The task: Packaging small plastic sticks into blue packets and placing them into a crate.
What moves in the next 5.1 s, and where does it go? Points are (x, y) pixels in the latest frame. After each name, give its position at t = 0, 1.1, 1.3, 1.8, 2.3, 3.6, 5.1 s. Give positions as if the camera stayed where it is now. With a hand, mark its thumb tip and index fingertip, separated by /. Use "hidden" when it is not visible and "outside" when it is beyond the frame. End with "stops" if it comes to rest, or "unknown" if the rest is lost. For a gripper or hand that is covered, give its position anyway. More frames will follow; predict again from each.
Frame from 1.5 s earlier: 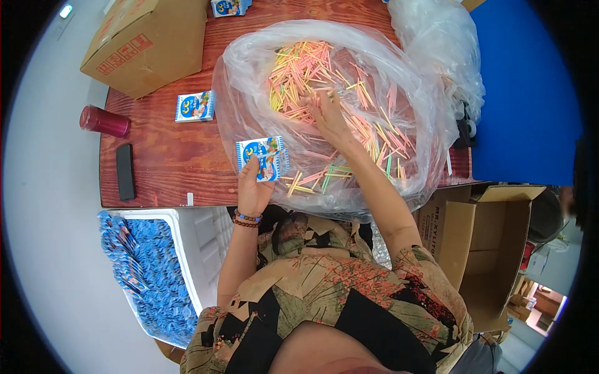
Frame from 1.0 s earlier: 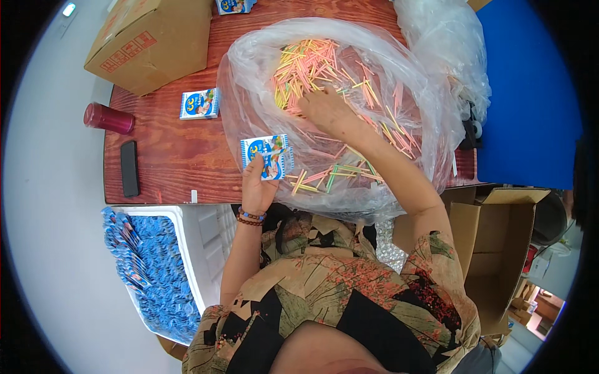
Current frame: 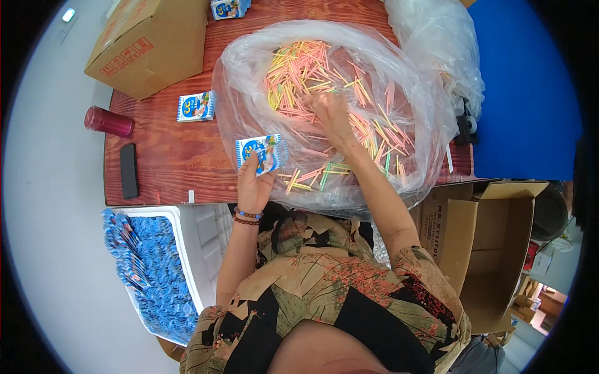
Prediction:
blue and white packet: (258, 152) (288, 134) (286, 133) (283, 134) (293, 143) (253, 130) (203, 124)
bunch of colored plastic sticks: (319, 93) (326, 120) (315, 119) hidden hidden hidden hidden
left hand: (252, 152)/(265, 146) (267, 131)/(277, 129) (268, 130)/(278, 127) (264, 135)/(276, 127) (274, 140)/(284, 135) (264, 138)/(263, 129) (259, 140)/(262, 137)
right hand: (315, 106)/(315, 92) (326, 115)/(317, 100) (311, 119)/(307, 99) (344, 112)/(343, 102) (356, 123)/(361, 113) (282, 124)/(274, 113) (283, 140)/(283, 140)

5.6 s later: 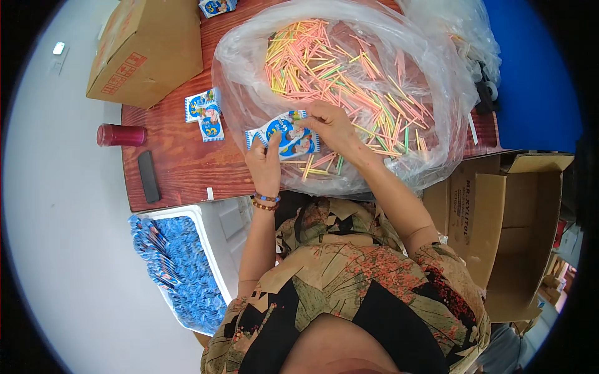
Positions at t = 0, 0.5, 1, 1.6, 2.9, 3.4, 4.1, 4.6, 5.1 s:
stack of blue packets: (288, 143) (291, 149) (287, 147) (277, 146) (272, 144) stops
blue and white packet: (280, 129) (284, 128) (291, 129) (302, 133) (292, 140) (293, 138) (290, 139) stops
bunch of colored plastic sticks: hidden hidden hidden hidden hidden hidden (370, 83) (373, 81) (359, 94)
left hand: (273, 134)/(276, 134) (272, 130)/(275, 130) (271, 127)/(276, 128) (284, 128)/(291, 127) (277, 134)/(286, 138) (277, 135)/(286, 135) (276, 136)/(284, 134) stops
right hand: (302, 123)/(302, 120) (302, 127)/(299, 124) (320, 131)/(316, 114) (317, 148)/(310, 135) (354, 93)/(361, 85) (369, 86)/(372, 83) (363, 92)/(363, 81) (362, 88)/(363, 85) (351, 100)/(350, 97)

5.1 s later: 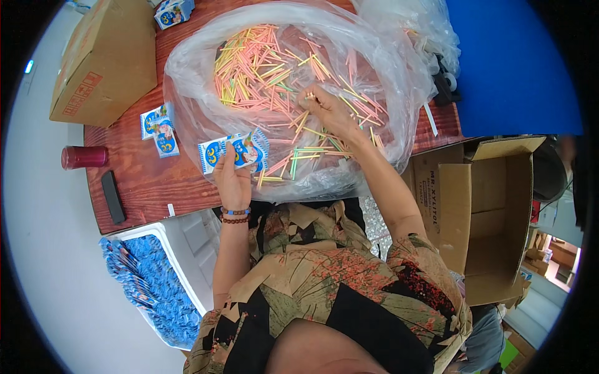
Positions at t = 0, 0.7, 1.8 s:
blue and white packet: (242, 151) (274, 120) (275, 124)
bunch of colored plastic sticks: (312, 97) (323, 91) (307, 108)
left hand: (229, 147)/(235, 144) (251, 122)/(261, 122) (256, 125)/(269, 122)
right hand: (303, 104)/(302, 101) (343, 70)/(328, 72) (320, 96)/(313, 95)

